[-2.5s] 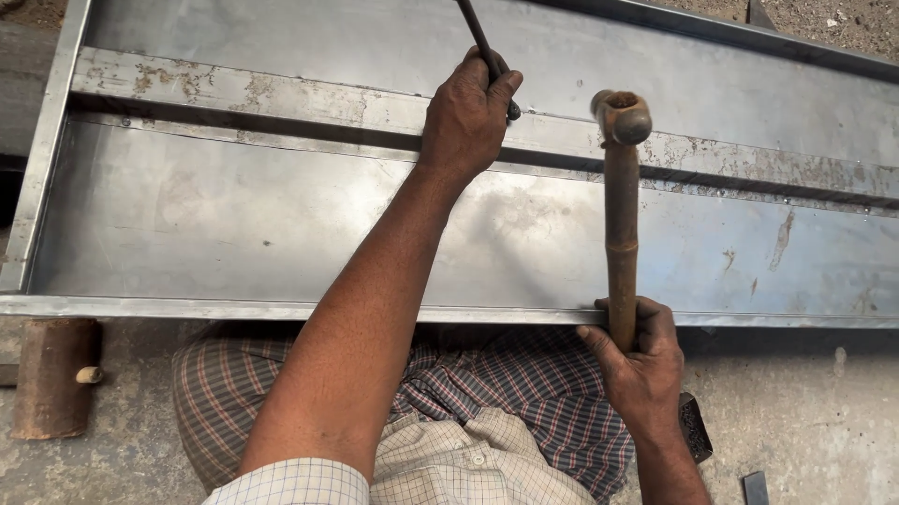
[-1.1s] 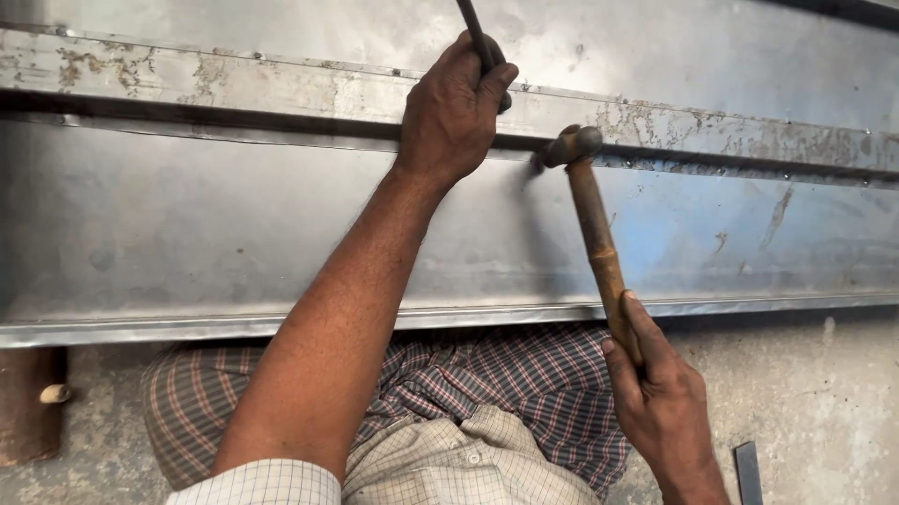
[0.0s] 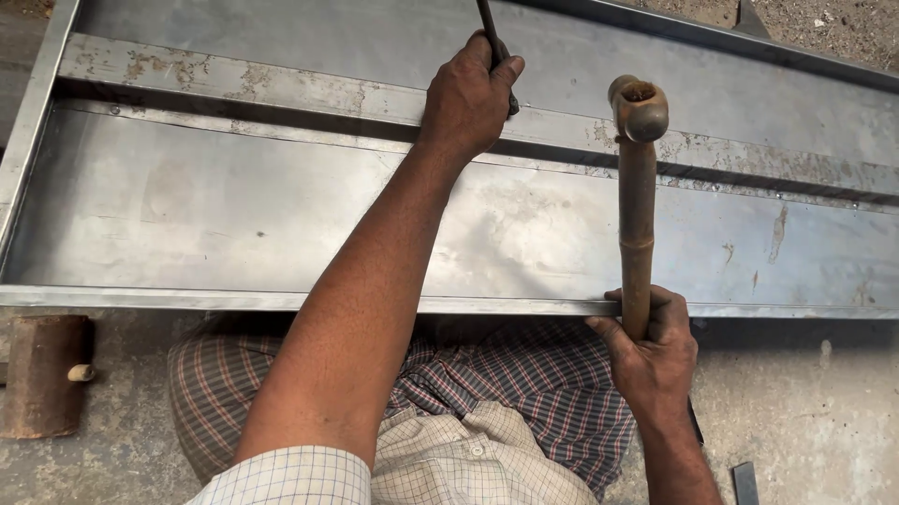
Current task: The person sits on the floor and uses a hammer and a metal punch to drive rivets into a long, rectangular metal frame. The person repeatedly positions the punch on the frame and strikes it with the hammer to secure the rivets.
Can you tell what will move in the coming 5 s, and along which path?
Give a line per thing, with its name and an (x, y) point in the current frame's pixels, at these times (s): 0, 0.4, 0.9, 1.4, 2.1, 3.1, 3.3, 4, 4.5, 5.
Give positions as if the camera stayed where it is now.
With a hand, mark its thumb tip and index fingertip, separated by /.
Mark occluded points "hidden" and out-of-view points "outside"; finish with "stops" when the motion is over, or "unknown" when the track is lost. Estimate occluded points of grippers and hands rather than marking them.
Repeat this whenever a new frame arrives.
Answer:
ball-peen hammer with bamboo handle: (636, 203) (638, 202) (635, 202) (633, 202) (617, 209) (592, 243) (622, 246) (655, 285) (672, 227) (650, 254)
metal punch: (496, 42) (498, 41) (497, 40) (497, 44) (496, 43) (493, 53) (497, 50) (558, 123) (560, 129) (549, 140)
long rectangular sheet-metal frame: (597, 140) (600, 139) (597, 139) (595, 140) (589, 131) (587, 124) stops
left hand: (518, 57)/(505, 70) (517, 54)/(506, 66) (518, 56)/(506, 66) (517, 56)/(504, 65) (516, 59)/(505, 72) (518, 69)/(506, 80) (519, 69)/(508, 84) (563, 148)/(548, 140) stops
right hand: (595, 317)/(631, 295) (596, 317)/(632, 296) (595, 318)/(631, 297) (592, 318)/(630, 298) (582, 317)/(614, 294) (605, 338)/(622, 296) (621, 348)/(645, 305) (657, 396)/(682, 356) (673, 348)/(705, 297) (704, 342)/(738, 306)

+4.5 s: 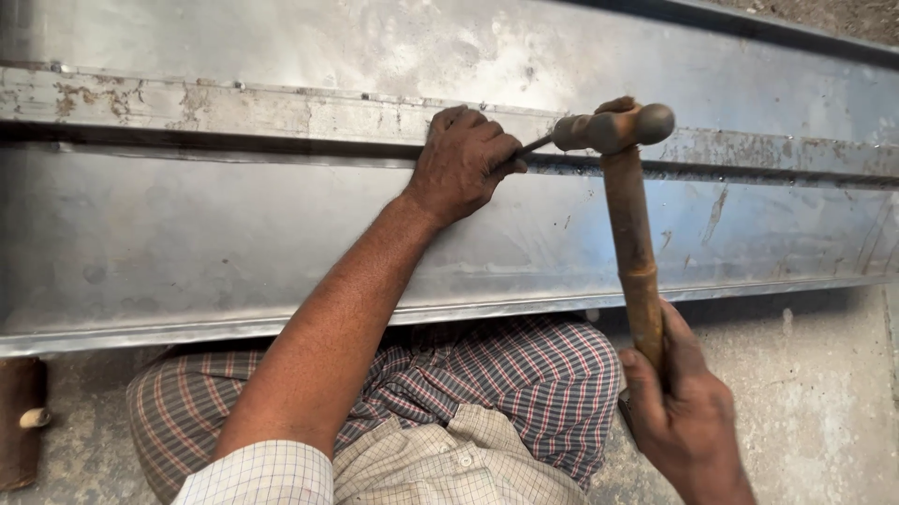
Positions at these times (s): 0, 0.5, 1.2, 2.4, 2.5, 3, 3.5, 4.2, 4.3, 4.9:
ball-peen hammer with bamboo handle: (634, 245) (612, 271) (697, 276) (560, 257) (649, 246) (753, 343) (759, 384) (595, 259) (728, 282) (768, 406)
metal punch: (523, 151) (513, 162) (477, 79) (468, 98) (472, 99) (470, 99) (462, 100) (465, 104) (463, 99) (463, 96)
left hand: (524, 171)/(510, 161) (523, 168)/(509, 163) (500, 108)/(496, 114) (480, 141)/(440, 121) (480, 142)/(440, 122) (479, 144)/(440, 122) (472, 144)/(433, 124) (471, 142)/(433, 117) (472, 143)/(435, 118) (467, 135)/(433, 109)
right hand: (639, 364)/(667, 313) (668, 356)/(697, 319) (646, 387)/(690, 323) (568, 361)/(587, 312) (599, 377)/(640, 329) (642, 394)/(701, 353) (596, 367)/(627, 329) (578, 357)/(611, 317) (609, 377)/(657, 342) (682, 470)/(703, 464)

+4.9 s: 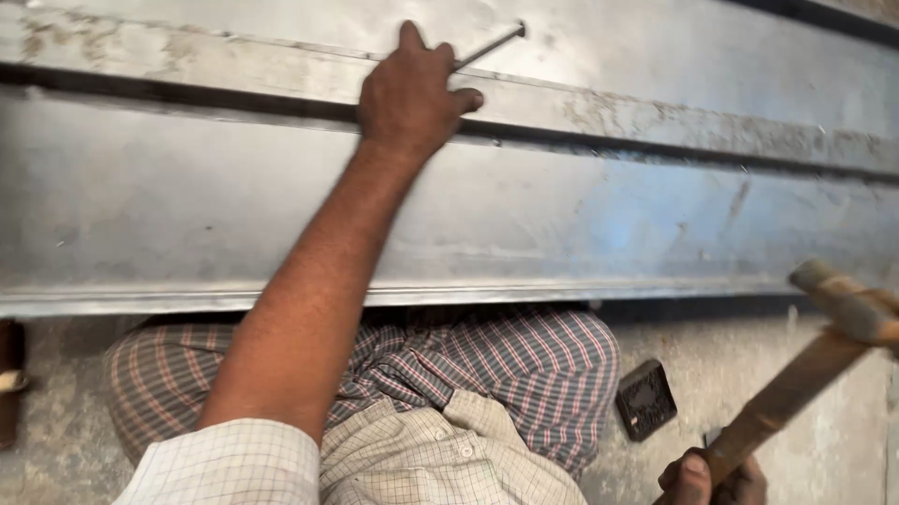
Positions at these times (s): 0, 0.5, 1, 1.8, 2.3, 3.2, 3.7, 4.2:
ball-peen hammer with bamboo handle: (784, 393) (590, 418) (594, 472) (594, 472) hidden hidden hidden hidden
metal punch: (475, 56) (419, 53) (325, 97) (89, 208) outside (184, 192) (552, 117) (548, 133)
long rectangular sheet-metal frame: (576, 115) (576, 115) (576, 115) (576, 115) (644, 166) (716, 192) (680, 182) (690, 169)
left hand: (478, 100)/(443, 71) (421, 87)/(399, 70) (290, 194)/(277, 181) (103, 225)/(69, 239) outside (205, 226)/(172, 217) (531, 175)/(503, 141) (524, 181)/(506, 144)
right hand: (688, 453)/(709, 447) (599, 444)/(612, 431) (651, 394)/(655, 392) (705, 394)/(703, 392) (691, 320)/(693, 318) (763, 360)/(764, 356) (544, 427)/(539, 417) (453, 301)/(463, 276)

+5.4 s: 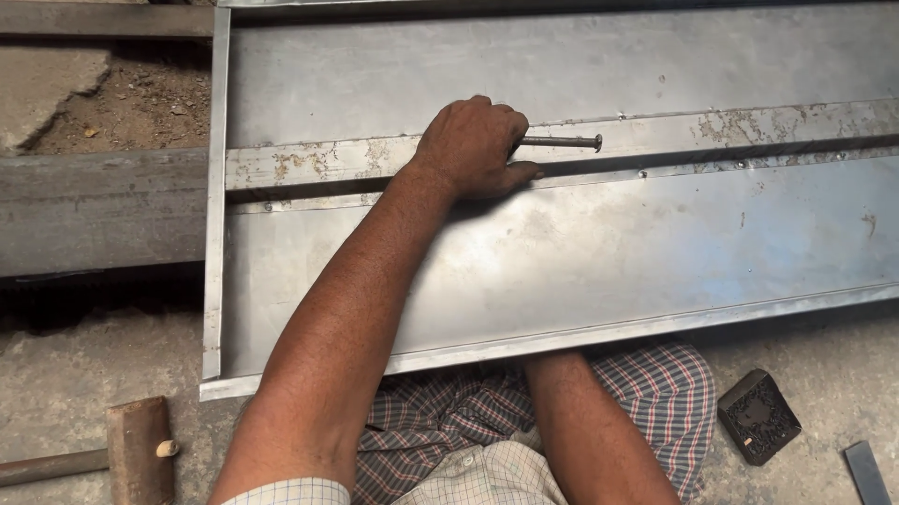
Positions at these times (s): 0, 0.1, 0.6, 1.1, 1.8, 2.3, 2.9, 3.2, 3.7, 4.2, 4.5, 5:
ball-peen hammer with bamboo handle: hidden hidden hidden hidden hidden hidden outside outside (595, 250) (622, 250) (601, 254) (630, 255)
metal punch: (545, 142) (546, 141) (558, 139) (550, 136) (554, 141) (541, 131) (431, 103) (432, 96) (438, 90) (442, 89) (443, 91) (449, 90)
left hand: (537, 178)/(503, 157) (540, 177)/(506, 155) (547, 171)/(514, 151) (546, 171)/(507, 154) (549, 176)/(507, 157) (539, 142)/(504, 147) (470, 112)/(467, 107) (463, 103)/(470, 106) (468, 101)/(475, 105) stops
right hand: (511, 268)/(522, 248) (515, 266)/(527, 245) (522, 266)/(535, 245) (519, 269)/(532, 245) (510, 303)/(521, 274) (746, 454)/(749, 438) (695, 444)/(703, 426) (805, 454)/(827, 427) (630, 367)/(646, 311) (649, 371)/(669, 315) (642, 369)/(655, 311) (626, 378)/(662, 335)

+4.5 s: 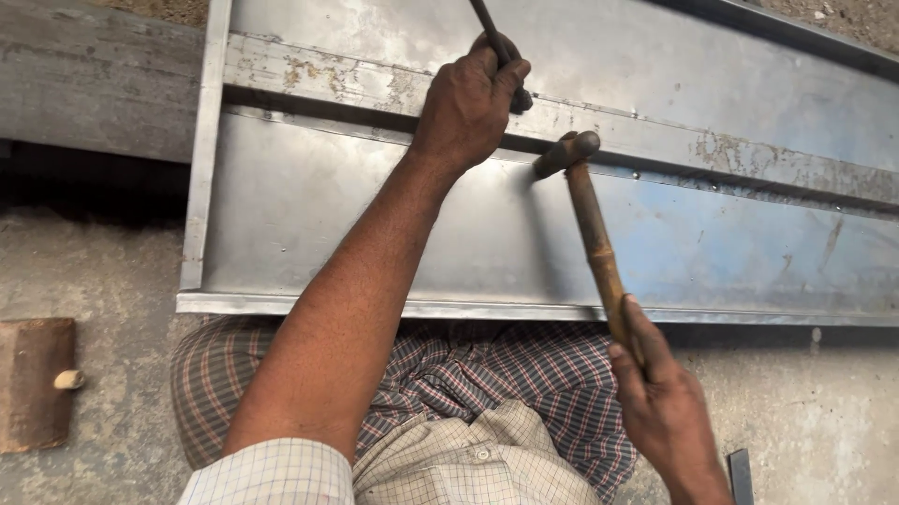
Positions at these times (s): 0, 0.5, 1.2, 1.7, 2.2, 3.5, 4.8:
ball-peen hammer with bamboo handle: (597, 241) (622, 246) (614, 209) (604, 211) (620, 241) (609, 243) (629, 215)
right hand: (614, 348)/(632, 300) (598, 355)/(633, 321) (587, 328)/(623, 307) (580, 326)/(613, 304) (624, 360)/(650, 311) (614, 354)/(632, 302) (595, 329)/(634, 305)

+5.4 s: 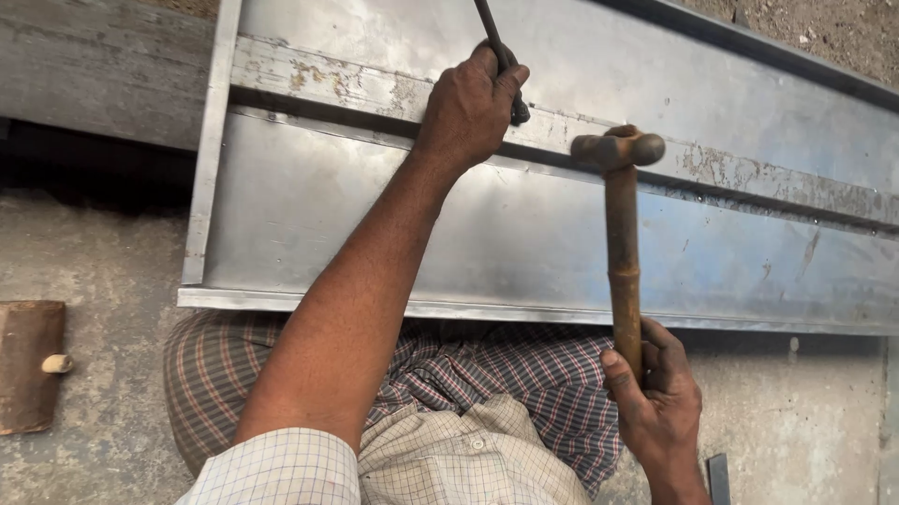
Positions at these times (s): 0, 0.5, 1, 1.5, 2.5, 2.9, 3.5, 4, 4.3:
ball-peen hammer with bamboo handle: (622, 252) (623, 241) (589, 250) (646, 305) outside outside (599, 291) (559, 249) (725, 251)
metal punch: (497, 49) (503, 53) (505, 55) (553, 129) (563, 151) (560, 148) (514, 34) (495, 95) (495, 101)
left hand: (520, 69)/(512, 80) (524, 66)/(514, 77) (526, 73)/(515, 86) (557, 159)/(536, 152) (557, 165)/(545, 161) (551, 158)/(542, 156) (500, 62)/(492, 53) (501, 127)/(461, 111) (502, 130)/(462, 113)
right hand: (606, 352)/(636, 321) (611, 348)/(634, 304) (603, 347)/(618, 303) (648, 410)/(667, 363) (718, 366)/(752, 299) (716, 361)/(752, 292) (600, 386)/(624, 337) (571, 345)/(594, 296) (615, 355)/(668, 324)

